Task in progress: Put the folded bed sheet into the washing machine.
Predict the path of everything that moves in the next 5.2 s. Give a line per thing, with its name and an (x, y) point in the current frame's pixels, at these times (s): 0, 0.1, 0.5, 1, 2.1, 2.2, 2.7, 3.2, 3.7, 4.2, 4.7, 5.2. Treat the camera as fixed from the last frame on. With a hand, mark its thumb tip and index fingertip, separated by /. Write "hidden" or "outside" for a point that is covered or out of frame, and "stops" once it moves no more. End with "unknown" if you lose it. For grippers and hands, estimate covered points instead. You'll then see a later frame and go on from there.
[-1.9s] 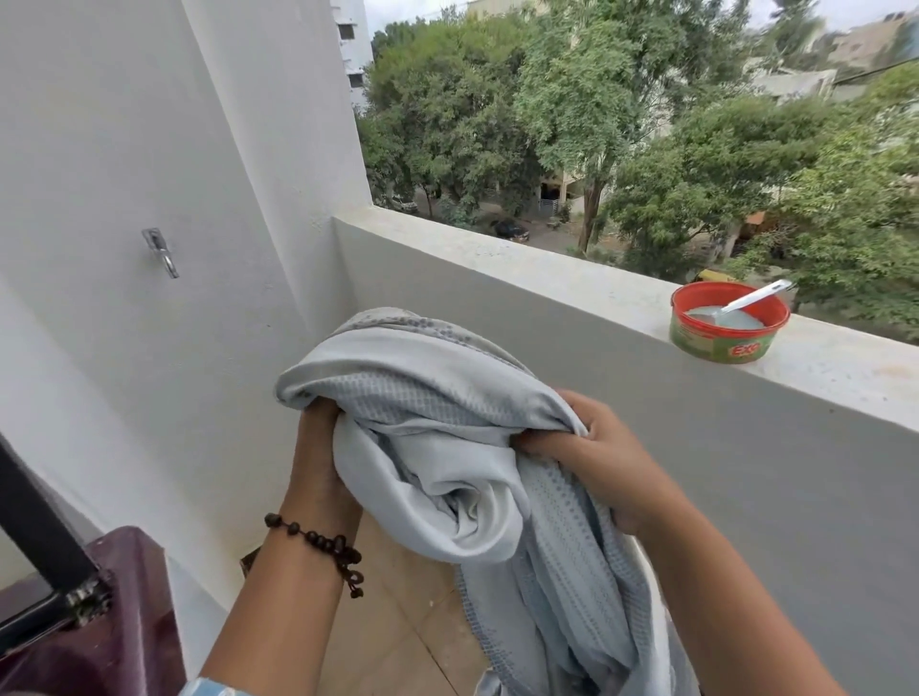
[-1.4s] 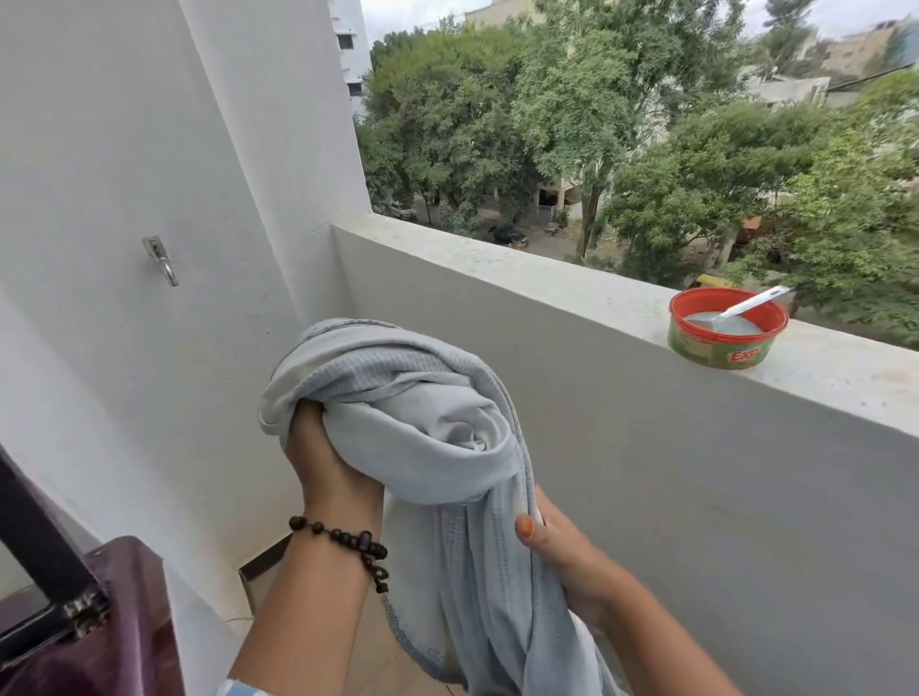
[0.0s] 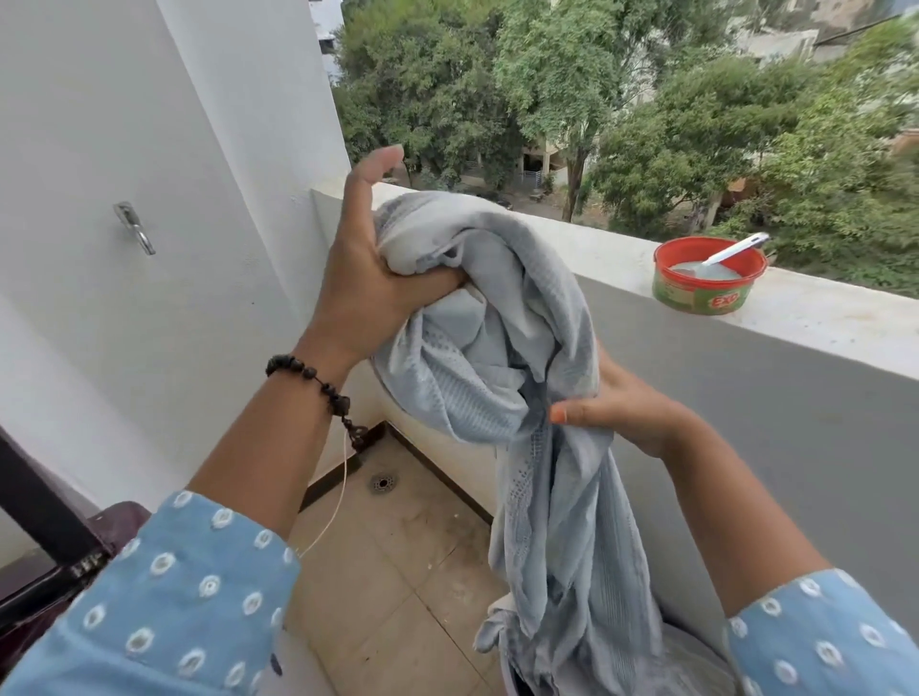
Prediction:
light grey patterned bed sheet: (517, 387) (506, 354) (491, 341) (527, 407) (505, 298) (501, 286) (481, 344) (520, 372) (531, 459) (495, 410) (471, 333) (466, 374)
left hand: (468, 266)/(401, 163) (444, 217)/(368, 129) (366, 202)/(308, 178) (431, 397)/(366, 302) (371, 243)/(298, 139) (363, 262)/(292, 156) (337, 182)/(319, 197) (415, 329)/(415, 329) (524, 435)/(464, 253) (432, 298)/(326, 204) (366, 284)/(256, 195) (327, 249)/(324, 240)
right hand: (542, 428)/(538, 322) (546, 422)/(534, 341) (574, 389)/(514, 361) (559, 335)/(560, 282) (599, 336)/(594, 304) (613, 299)/(611, 273) (535, 395)/(546, 307) (567, 357)/(558, 323) (536, 387)/(488, 315) (546, 423)/(518, 354) (659, 239)/(641, 195) (549, 414)/(530, 334)

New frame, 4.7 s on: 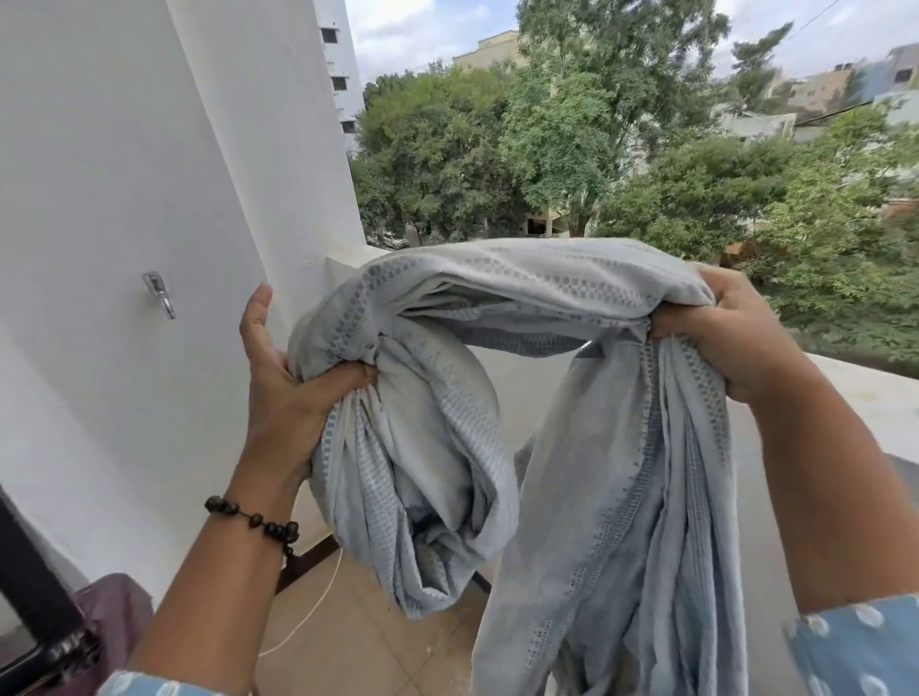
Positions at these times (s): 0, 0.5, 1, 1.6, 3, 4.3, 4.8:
light grey patterned bed sheet: (474, 416) (468, 453) (504, 460) (514, 539) (486, 470) (648, 601) (534, 525)
left hand: (375, 367)/(279, 285) (340, 334)/(338, 321) (411, 426)/(383, 381) (495, 447)/(423, 307) (345, 355)/(325, 343) (566, 497)/(483, 417) (352, 419)/(286, 382)
right hand: (650, 329)/(631, 292) (550, 499)/(532, 411) (569, 444)/(569, 373) (501, 439)/(475, 325) (592, 583)/(545, 480) (690, 526)/(570, 401) (675, 576)/(542, 490)

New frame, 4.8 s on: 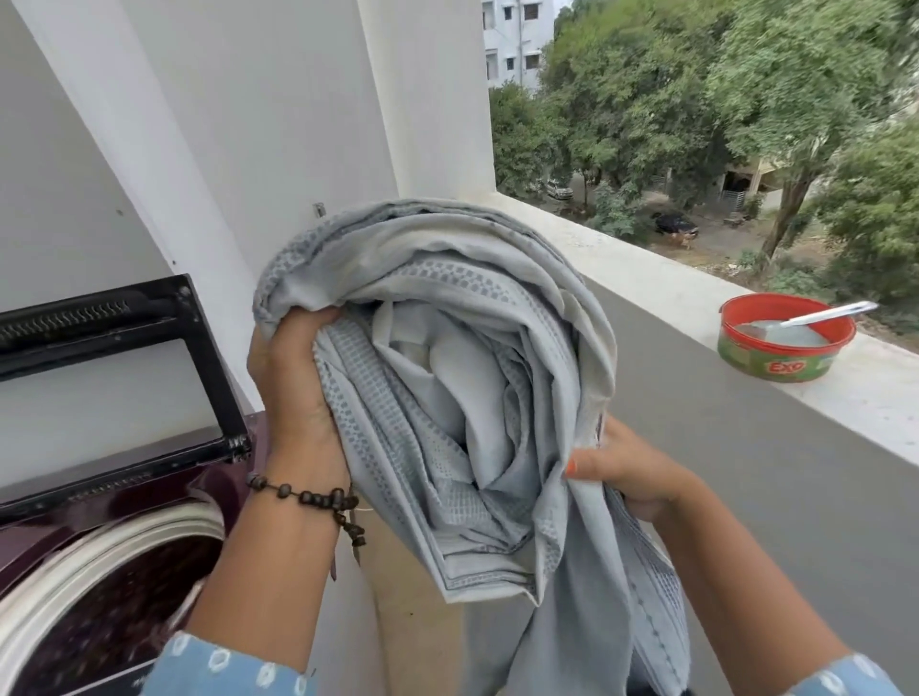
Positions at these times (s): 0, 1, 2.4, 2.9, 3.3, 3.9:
light grey patterned bed sheet: (474, 423) (445, 540) (315, 461) (49, 483) outside (46, 588)
left hand: (342, 308)/(329, 283) (407, 485)/(273, 336) (218, 449)/(196, 418) outside outside (5, 623)/outside
right hand: (556, 484)/(517, 413) (441, 434)/(408, 356) (408, 429)/(392, 429) (135, 429)/(178, 424) (115, 474)/(105, 454) (109, 544)/(109, 529)

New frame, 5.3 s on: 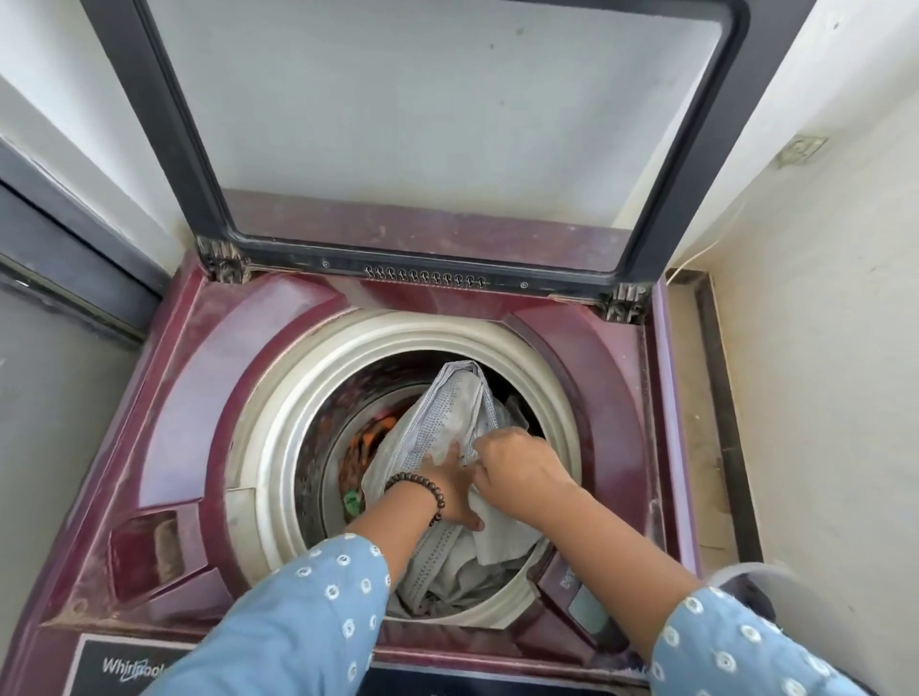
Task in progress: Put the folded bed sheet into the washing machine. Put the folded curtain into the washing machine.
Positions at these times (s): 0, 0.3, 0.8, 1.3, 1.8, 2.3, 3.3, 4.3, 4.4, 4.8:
light grey patterned bed sheet: (448, 495) (460, 505) (477, 490) (477, 490) (477, 490) hidden hidden hidden hidden hidden
dark brown curtain: outside outside outside outside outside outside (777, 686) outside outside outside
left hand: (487, 528)/(480, 465) (481, 484)/(466, 397) (507, 516)/(481, 392) (825, 620)/(869, 475) outside outside/(869, 690) (729, 687)/(761, 650) outside outside outside
right hand: (483, 461)/(484, 452) (490, 456)/(488, 418) (518, 494)/(525, 402) (823, 594)/(869, 499) outside outside outside/(770, 666) outside outside outside

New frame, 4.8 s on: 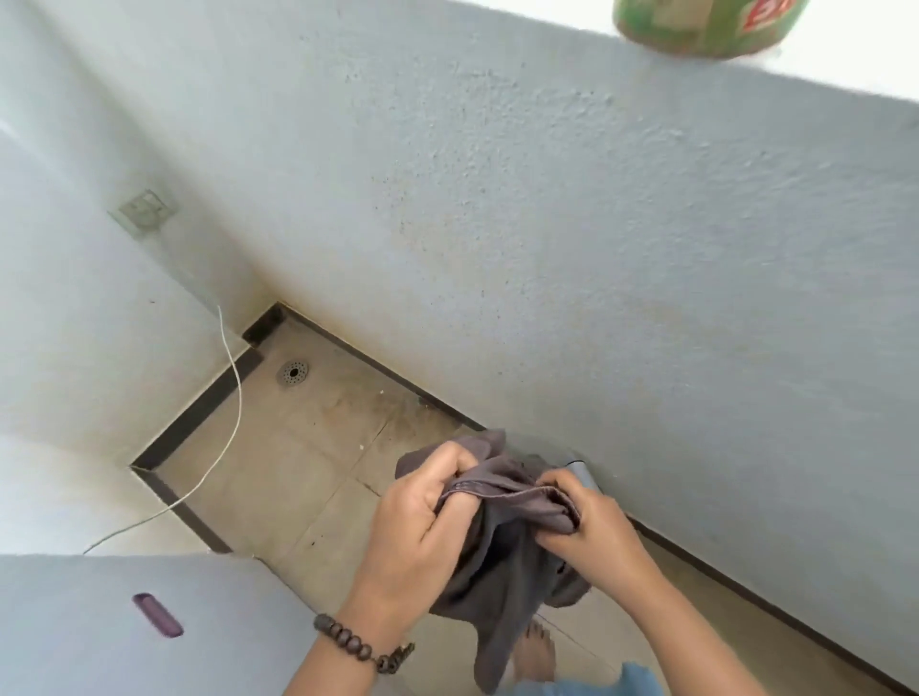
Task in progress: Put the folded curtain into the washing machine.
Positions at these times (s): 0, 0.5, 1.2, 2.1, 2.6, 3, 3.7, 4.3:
dark brown curtain: (500, 538) (512, 510) (571, 551) (599, 612) (520, 602) (574, 576) (589, 622) (500, 562)
left hand: (472, 482)/(479, 504) (388, 439)/(380, 400) (532, 320)/(583, 321) (595, 279)/(598, 265) unknown
right hand: (540, 538)/(533, 502) (604, 430)/(607, 449) (707, 367)/(711, 373) (613, 292)/(617, 321) (568, 442)/(587, 476) (721, 184)/(753, 196) (585, 289)/(557, 218) (545, 431)/(538, 448)

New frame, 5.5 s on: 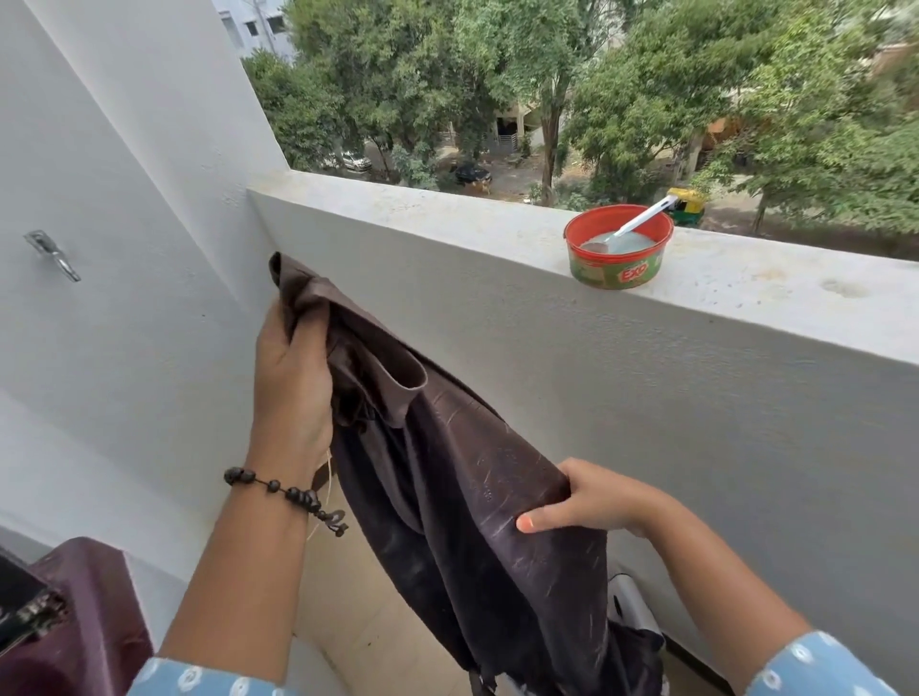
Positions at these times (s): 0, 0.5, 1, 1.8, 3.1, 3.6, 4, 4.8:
dark brown curtain: (474, 509) (492, 511) (505, 519) (488, 511) (408, 465) (351, 444) (377, 414) (417, 508)
left hand: (320, 293)/(333, 286) (363, 328)/(386, 324) (485, 390)/(460, 357) (311, 432)/(254, 415) (296, 423)/(267, 380) (243, 325)/(246, 306) (280, 337)/(312, 315) (410, 498)/(329, 348)
right hand: (518, 526)/(528, 522) (519, 395)/(499, 387) (480, 351)/(449, 366) (495, 477)/(498, 471) (466, 417)/(448, 390) (366, 495)/(384, 394) (376, 477)/(400, 397) (389, 441)/(364, 430)

